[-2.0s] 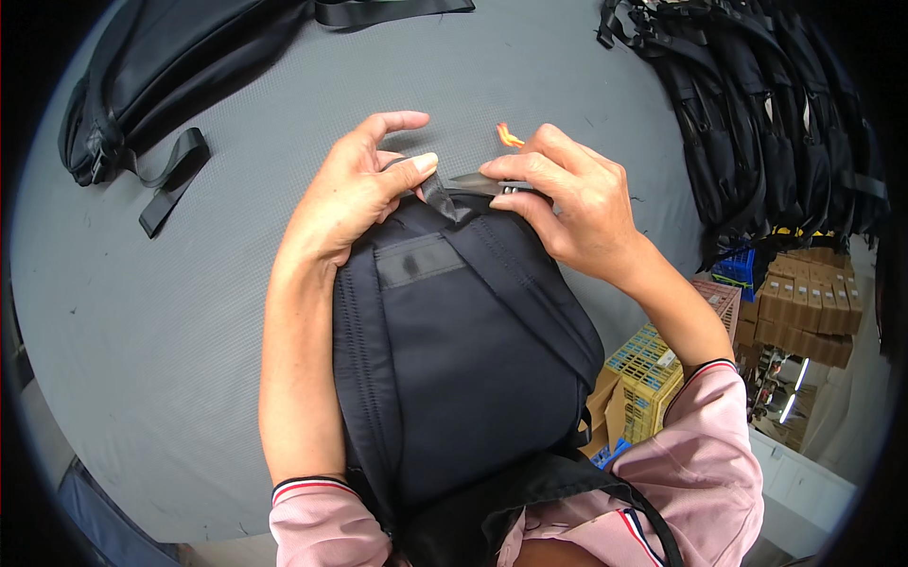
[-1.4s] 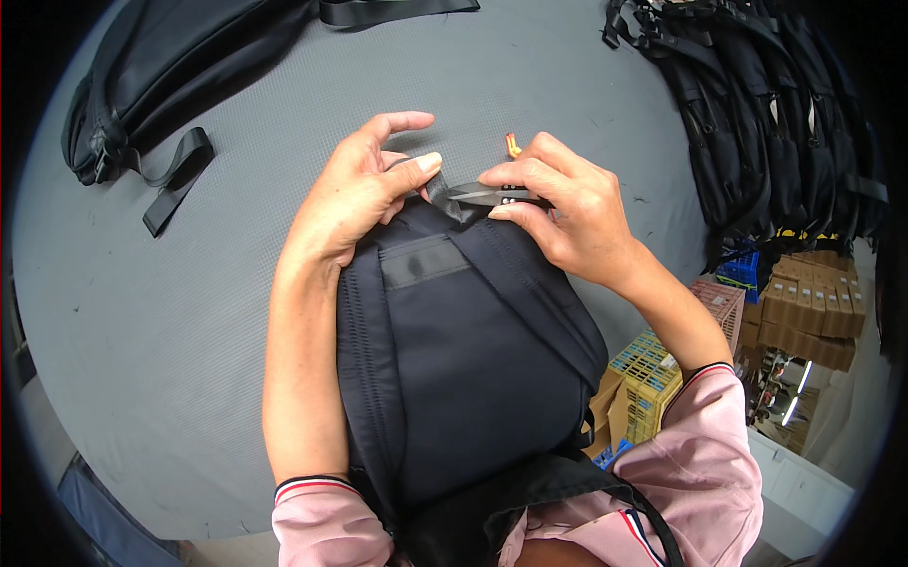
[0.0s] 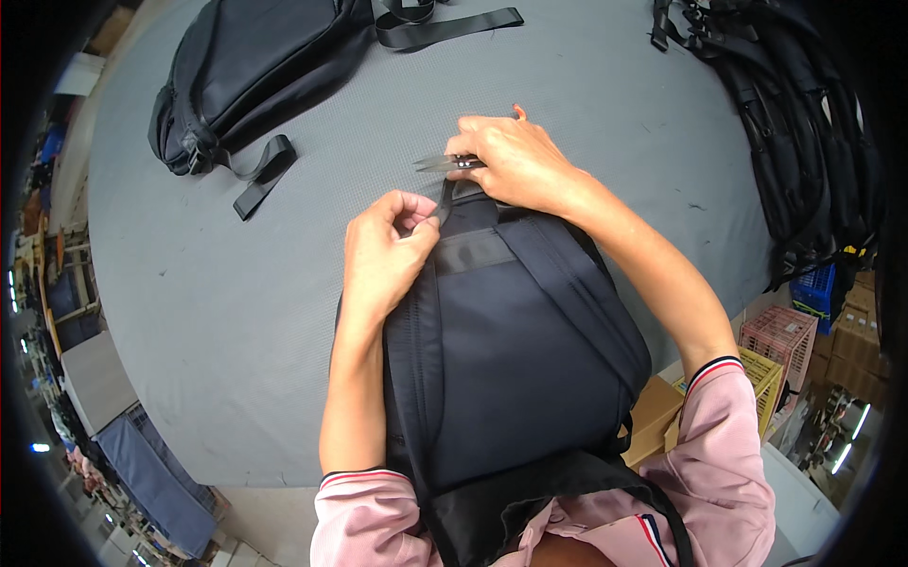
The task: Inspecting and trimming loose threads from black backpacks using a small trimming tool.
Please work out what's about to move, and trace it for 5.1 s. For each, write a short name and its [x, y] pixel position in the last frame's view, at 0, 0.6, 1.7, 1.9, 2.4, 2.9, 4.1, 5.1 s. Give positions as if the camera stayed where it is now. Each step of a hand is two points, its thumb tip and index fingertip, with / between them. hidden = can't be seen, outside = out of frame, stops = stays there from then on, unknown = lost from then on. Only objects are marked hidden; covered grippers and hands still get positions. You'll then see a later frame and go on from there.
thread snips with orange cord: [454, 163] [462, 196] [467, 203] [522, 148] [535, 193] [542, 187] [570, 181] [537, 295]
left hand: [430, 218]/[420, 210] [427, 216]/[408, 174] [430, 215]/[402, 163] [429, 222]/[405, 165] [468, 169]/[463, 153] [493, 162]/[485, 158] [478, 151]/[471, 130] [486, 227]/[498, 213]
right hand: [461, 170]/[455, 161] [475, 201]/[468, 180] [480, 201]/[476, 177] [506, 171]/[515, 146] [505, 199]/[511, 189] [516, 187]/[517, 170] [551, 201]/[558, 174] [539, 291]/[543, 256]

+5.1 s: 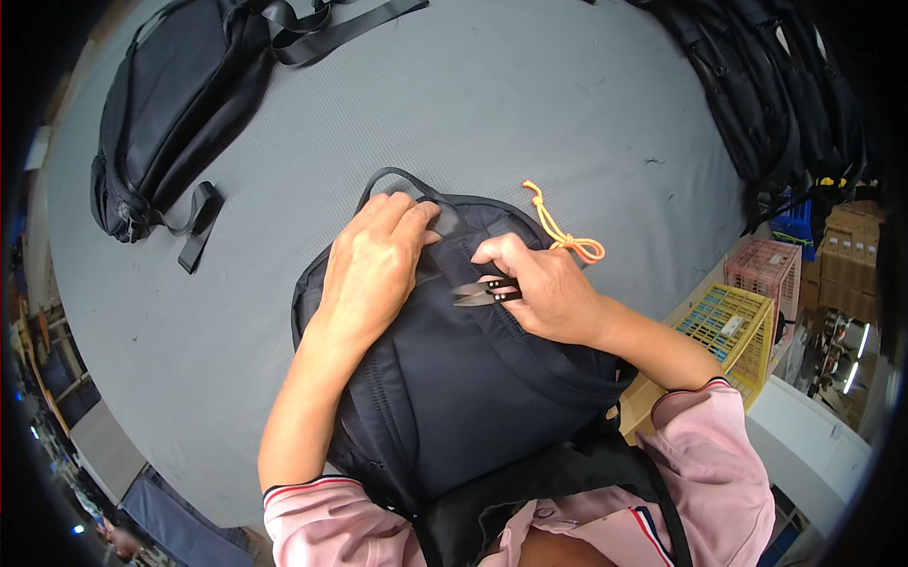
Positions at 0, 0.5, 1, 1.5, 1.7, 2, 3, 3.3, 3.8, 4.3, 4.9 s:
black backpack: [457, 357] [454, 360] [469, 395] [477, 395] [476, 394] [477, 391] [473, 386] [467, 386] [454, 372] [456, 432] [451, 449]
thread snips with orange cord: [491, 292] [498, 309] [528, 387] [529, 305] [519, 299] [513, 302] [530, 284] [542, 255] [501, 312] [443, 376] [388, 393]
left hand: [422, 233]/[430, 216] [451, 289]/[439, 233] [490, 335]/[463, 280] [482, 314]/[469, 290] [477, 311]/[470, 288] [476, 309]/[467, 289] [476, 300]/[461, 278] [479, 296]/[460, 258] [310, 292]/[303, 279] [314, 317]/[325, 342] [305, 337]/[337, 366]
right hand: [493, 286]/[489, 250] [494, 299]/[488, 268] [522, 349]/[514, 343] [541, 317]/[543, 291] [533, 312]/[529, 285] [530, 315]/[523, 288] [516, 286]/[512, 257] [506, 260]/[510, 257] [459, 325]/[465, 312] [416, 388]/[435, 359] [421, 379]/[400, 384]

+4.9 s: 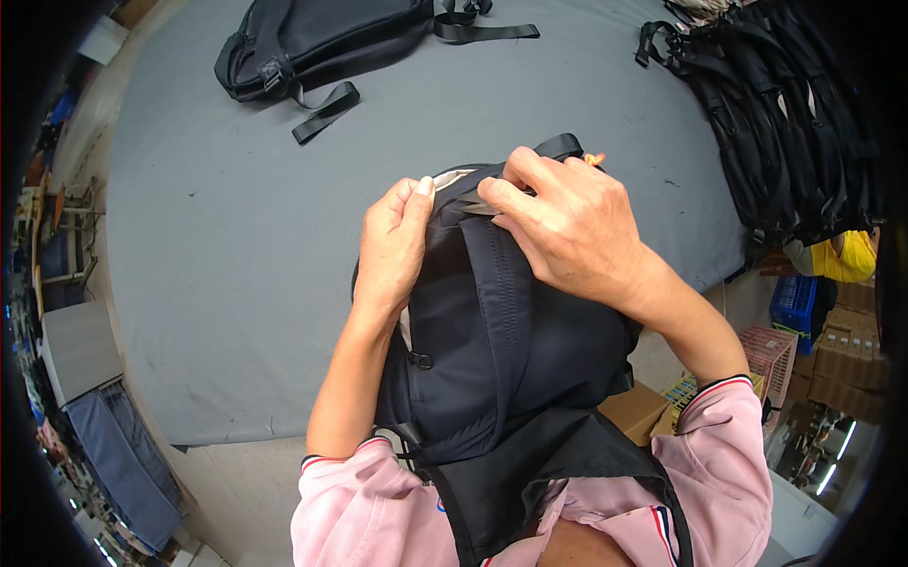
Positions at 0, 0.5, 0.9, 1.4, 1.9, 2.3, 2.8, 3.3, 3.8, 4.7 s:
black backpack: [499, 315] [503, 306] [501, 305] [498, 306] [503, 315] [506, 327] [501, 313] [501, 310] [500, 290] [499, 290]
thread snips with orange cord: [490, 210] [496, 204] [488, 202] [511, 220] [535, 241] [537, 279] [517, 270] [526, 254] [497, 210] [501, 210]
left hand: [426, 176]/[433, 213] [423, 175]/[434, 207] [419, 176]/[433, 204] [431, 184]/[443, 198] [457, 197]/[455, 217] [472, 210]/[468, 228] [470, 253]/[452, 222] [473, 252]/[455, 214] [457, 233]/[446, 197] [455, 231]/[445, 199]
right hand: [514, 208]/[507, 195] [496, 217]/[492, 192] [499, 211]/[496, 186] [475, 235]/[505, 197] [494, 261]/[511, 217] [501, 280]/[515, 239] [488, 273]/[501, 216] [527, 263]/[499, 196] [499, 219]/[503, 200] [499, 217]/[507, 201]

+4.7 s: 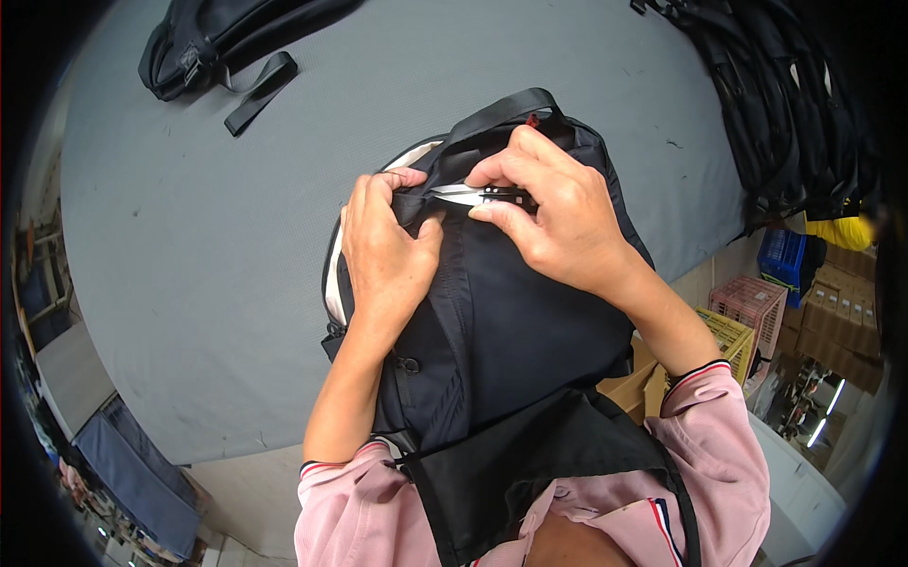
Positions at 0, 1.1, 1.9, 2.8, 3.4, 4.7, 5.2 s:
black backpack: [485, 291] [512, 277] [567, 345] [490, 306] [517, 390] [522, 370] [520, 379]
thread snips with orange cord: [482, 196] [653, 199] [768, 186] [542, 268] [460, 311] [533, 402] [541, 405]
left hand: [428, 216]/[412, 180] [370, 172]/[338, 150] [270, 101]/[311, 99] [338, 99]/[376, 114] [487, 424]/[440, 379] [490, 416]/[477, 388] [493, 442]/[488, 409]
right hand: [481, 205]/[490, 184] [617, 187]/[614, 175] [768, 187]/[728, 146] [520, 267]/[534, 259] [437, 334]/[427, 298] [545, 400]/[548, 395] [536, 414]/[536, 404]

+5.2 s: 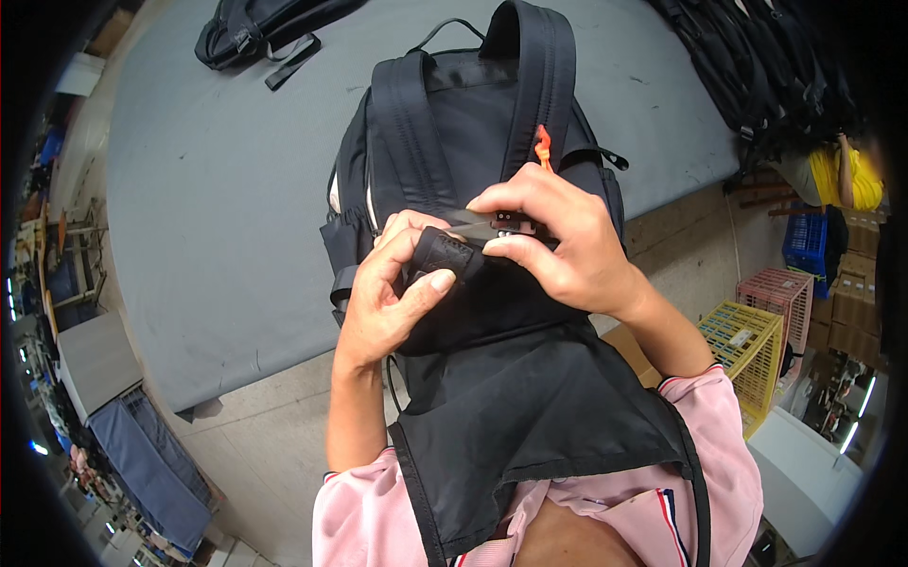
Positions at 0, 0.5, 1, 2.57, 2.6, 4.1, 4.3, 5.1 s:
black backpack: [468, 191] [472, 197] [473, 201] [477, 201] [478, 201] [483, 199] [481, 197] [491, 191]
thread snips with orange cord: [497, 225] [494, 249] [490, 255] [509, 257] [509, 257] [500, 260] [526, 225] [526, 256]
left hand: [452, 275]/[451, 249] [451, 276]/[446, 252] [455, 283]/[449, 259] [459, 286]/[450, 261] [459, 285]/[449, 262] [470, 288]/[466, 262] [476, 281]/[473, 257] [495, 276]/[477, 248]
right hand: [497, 248]/[486, 214] [519, 261]/[505, 228] [519, 270]/[504, 237] [518, 268]/[511, 233] [517, 269]/[510, 234] [516, 267]/[501, 241] [549, 245]/[523, 225] [517, 271]/[526, 238]

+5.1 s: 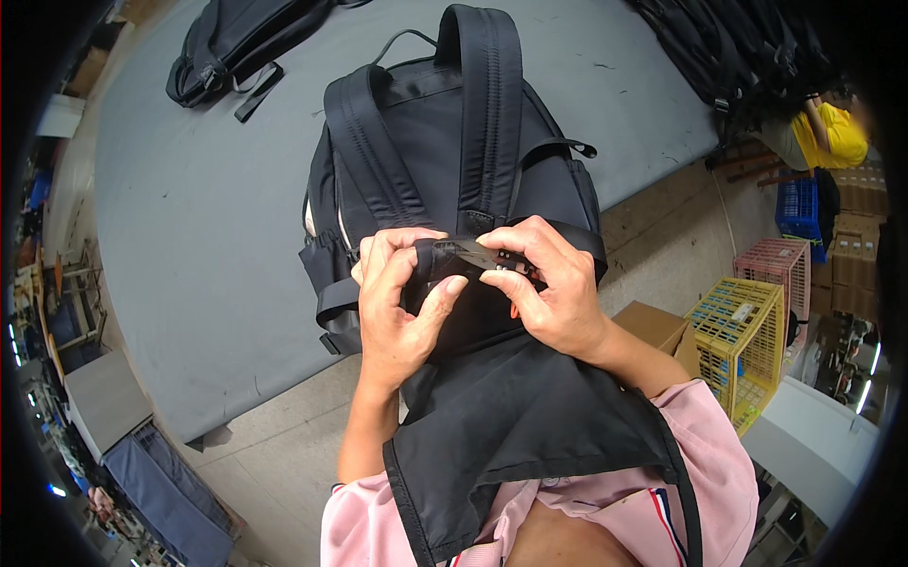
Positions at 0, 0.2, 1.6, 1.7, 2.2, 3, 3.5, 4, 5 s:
black backpack: [451, 198] [453, 199] [421, 219] [418, 208] [424, 226] [419, 225] [419, 223] [411, 226] [423, 216]
thread snips with orange cord: [494, 259] [495, 258] [409, 251] [415, 233] [519, 189] [444, 256] [436, 254] [442, 258] [403, 285]
left hand: [465, 283]/[444, 257] [467, 284]/[442, 259] [438, 307]/[395, 278] [434, 303]/[409, 277] [372, 255]/[390, 253] [366, 250]/[390, 262] [357, 248]/[392, 254] [333, 236]/[367, 215] [422, 361]/[394, 364]
right hand: [487, 275]/[490, 242] [489, 268]/[492, 240] [408, 249]/[404, 184] [403, 229]/[397, 176] [462, 192]/[439, 193] [454, 265]/[449, 240] [447, 261]/[441, 239] [440, 266]/[436, 239] [412, 285]/[401, 277]

